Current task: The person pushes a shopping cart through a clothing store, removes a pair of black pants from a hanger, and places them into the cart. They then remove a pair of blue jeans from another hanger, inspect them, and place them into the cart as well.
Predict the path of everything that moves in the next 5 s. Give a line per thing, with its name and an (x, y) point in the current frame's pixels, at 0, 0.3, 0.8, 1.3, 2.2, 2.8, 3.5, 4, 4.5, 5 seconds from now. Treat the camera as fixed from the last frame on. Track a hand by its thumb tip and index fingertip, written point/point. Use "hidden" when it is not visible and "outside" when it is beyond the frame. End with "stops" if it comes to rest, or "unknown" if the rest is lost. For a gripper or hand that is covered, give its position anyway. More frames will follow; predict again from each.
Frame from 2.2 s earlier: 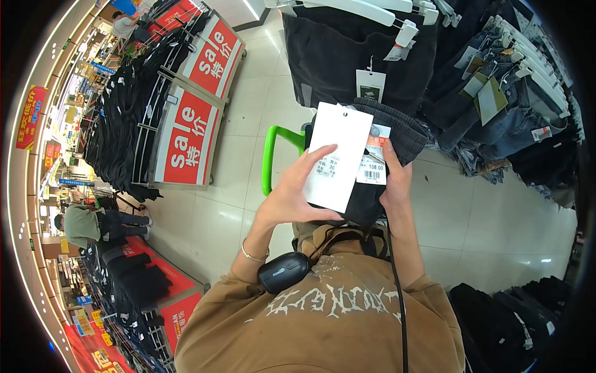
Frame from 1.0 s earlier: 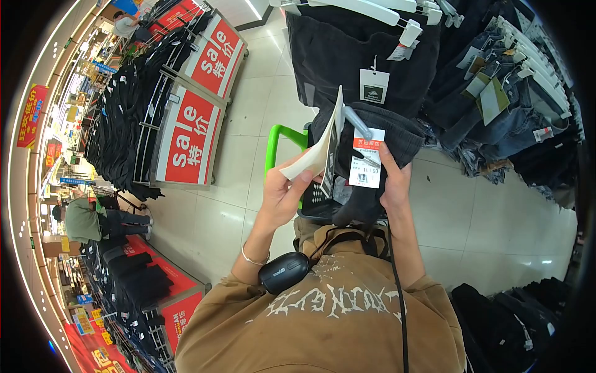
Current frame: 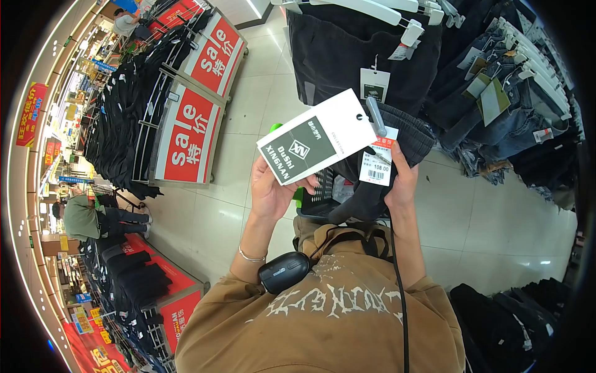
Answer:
black pants with tags: (386, 159) (387, 158) (387, 158) (393, 151) (364, 188) (363, 184) (316, 170) (302, 173) (300, 170) (323, 177)
left hand: (276, 156)/(296, 148) (273, 156)/(297, 147) (272, 155)/(296, 147) (297, 209)/(316, 180) (314, 170)/(312, 148) (319, 193)/(331, 186) (256, 136)/(268, 124) (246, 146)/(247, 134) (247, 147)/(245, 138) (260, 166)/(240, 156)
right hand: (395, 144)/(386, 131) (397, 143)/(389, 130) (397, 143)/(388, 131) (408, 162)/(407, 143) (394, 194)/(377, 174) (403, 183)/(400, 161) (372, 206)/(370, 190) (345, 228)/(345, 202) (346, 200)/(349, 190) (399, 172)/(409, 159)

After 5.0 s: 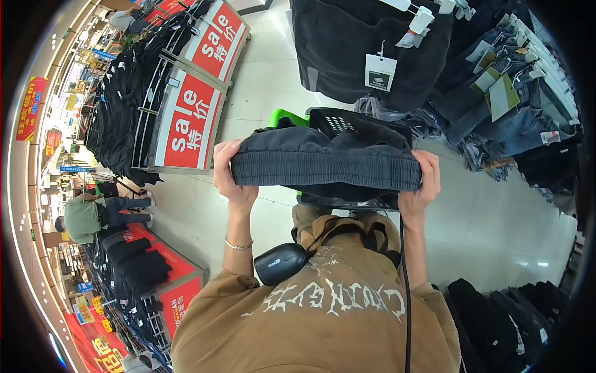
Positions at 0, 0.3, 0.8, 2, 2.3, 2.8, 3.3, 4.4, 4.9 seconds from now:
black pants with tags: (324, 166) (330, 165) (338, 171) (352, 167) (340, 159) (307, 158) (296, 176) (319, 173) (325, 179)
white clip hanger: (391, 3) (391, 3) (391, 3) (391, 3) (391, 3) outside outside (340, 158) (342, 161)
left hand: (257, 153)/(236, 143) (251, 152)/(259, 132) (258, 170)/(270, 152) (289, 169)/(286, 156) (282, 146)/(280, 147) (276, 162)/(265, 177) (273, 156)/(274, 148) (302, 162)/(287, 140) (311, 166)/(300, 149)
right hand: (404, 164)/(415, 151) (412, 168)/(410, 148) (429, 180)/(422, 163) (446, 166)/(438, 161) (430, 144)/(423, 141) (384, 0)/outside (387, 9)/outside (379, 181)/(377, 172) (377, 188)/(380, 166)

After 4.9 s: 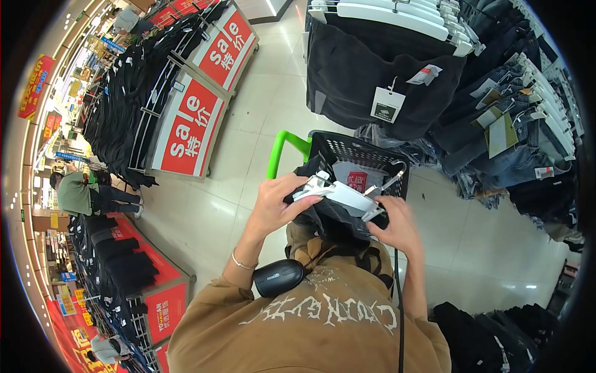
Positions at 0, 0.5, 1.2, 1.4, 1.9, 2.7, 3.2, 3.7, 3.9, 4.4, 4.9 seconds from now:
black pants with tags: (331, 214) (331, 211) (322, 214) (326, 209) (319, 202) (331, 216) (330, 183) (322, 186) (325, 189) (330, 186) (336, 200)
white clip hanger: (346, 196) (352, 185) (349, 187) (350, 184) (347, 183) (364, 171) (353, 139) (358, 138) (335, 141) (301, 131) (318, 152)
left hand: (318, 200)/(309, 184) (331, 201)/(322, 181) (327, 193)/(315, 181) (303, 191)/(301, 184) (280, 167)/(275, 155) (322, 183)/(313, 178) (309, 144)/(305, 143) (287, 144)/(282, 148) (255, 149)/(253, 146) (222, 144)/(230, 133) (252, 149)/(258, 142)
right hand: (375, 221)/(380, 200) (339, 159)/(348, 170) (340, 142)/(342, 166) (354, 140)/(354, 165) (351, 137)/(348, 161) (308, 139)/(321, 155) (414, 175)/(418, 170) (379, 176)/(378, 167) (387, 172)/(387, 164) (404, 180)/(398, 168) (388, 189)/(386, 189)

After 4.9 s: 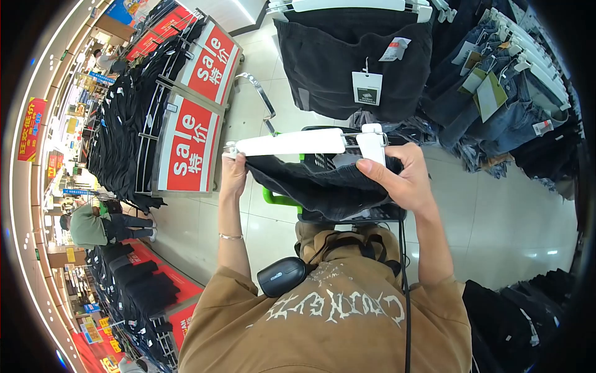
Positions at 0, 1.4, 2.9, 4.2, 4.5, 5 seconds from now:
black pants with tags: (321, 186) (357, 200) (325, 209) (358, 189) (341, 154) (332, 84)
white clip hanger: (298, 143) (290, 186) (290, 180) (348, 153) (338, 107) (326, 36)
left hand: (238, 152)/(245, 145) (305, 165)/(288, 179) (322, 194)/(298, 180) (303, 155)/(284, 158) (283, 108)/(267, 116) (277, 52)/(258, 60)
right hand: (362, 163)/(363, 164) (305, 209)/(319, 207) (317, 194)/(321, 192) (434, 174)/(435, 162) (444, 131)/(448, 101) (418, 45)/(423, 39)

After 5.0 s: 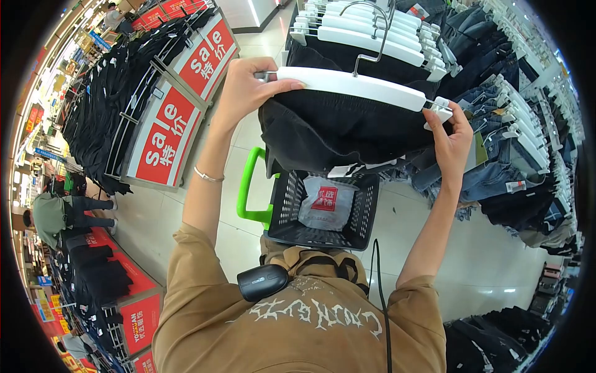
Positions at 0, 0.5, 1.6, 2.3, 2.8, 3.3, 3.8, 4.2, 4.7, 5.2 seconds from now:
black pants with tags: (340, 129) (358, 95) (352, 104) (336, 111) (343, 126) (368, 127) (374, 155) (368, 167) (343, 216) (337, 223)
white clip hanger: (354, 87) (371, 44) (365, 52) (348, 54) (370, 61) (363, 54) (347, 40) (342, 44) (357, 48) (370, 54)
left hand: (296, 82)/(274, 84) (327, 37)/(306, 26) (307, 41)/(288, 33) (313, 82)/(310, 82) (308, 89)/(309, 93) (332, 149)/(325, 145) (360, 202)/(343, 199) (349, 217)/(340, 208) (323, 219)/(312, 213) (325, 232)/(317, 219)
right hand: (427, 111)/(432, 104) (432, 75)/(437, 71) (425, 80)/(432, 78) (371, 52)/(382, 43) (266, 43)/(291, 51) (266, 29)/(280, 33) (408, 69)/(414, 81) (409, 65)/(401, 78) (417, 80)/(426, 76) (362, 242)/(357, 224)

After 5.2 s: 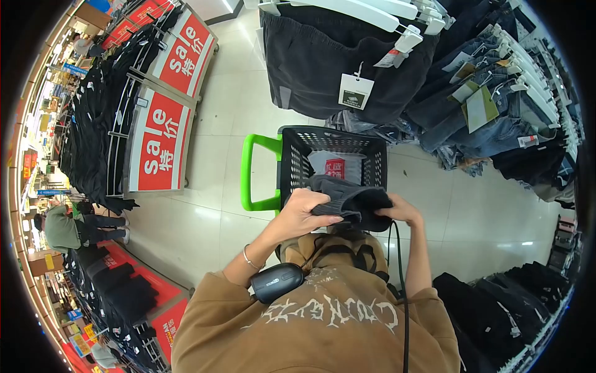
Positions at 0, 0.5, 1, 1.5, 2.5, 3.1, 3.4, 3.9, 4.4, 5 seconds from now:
black pants with tags: (349, 202) (338, 155) (329, 124) (329, 123) (344, 142) (346, 145) (346, 144) (346, 147) (339, 146) (339, 146)
black shopping cart with green handle: (332, 175) (332, 175) (332, 175) (332, 175) (332, 175) (332, 175) (332, 175) (332, 175) (332, 175) (340, 185)
left hand: (338, 218)/(326, 205) (297, 139)/(290, 137) (297, 102)/(295, 110) (316, 127)/(311, 110) (327, 140)/(323, 130) (320, 147)/(312, 145) (320, 137)/(314, 139) (315, 132)/(305, 122) (311, 131)/(304, 113) (276, 153)/(270, 142)
right hand: (378, 217)/(370, 199) (393, 153)/(392, 150) (375, 113)/(377, 111) (354, 139)/(362, 122) (370, 159)/(378, 145) (380, 167)/(391, 166) (381, 164)/(388, 163) (385, 171)/(393, 167) (387, 185)/(395, 179) (368, 256)/(366, 253)

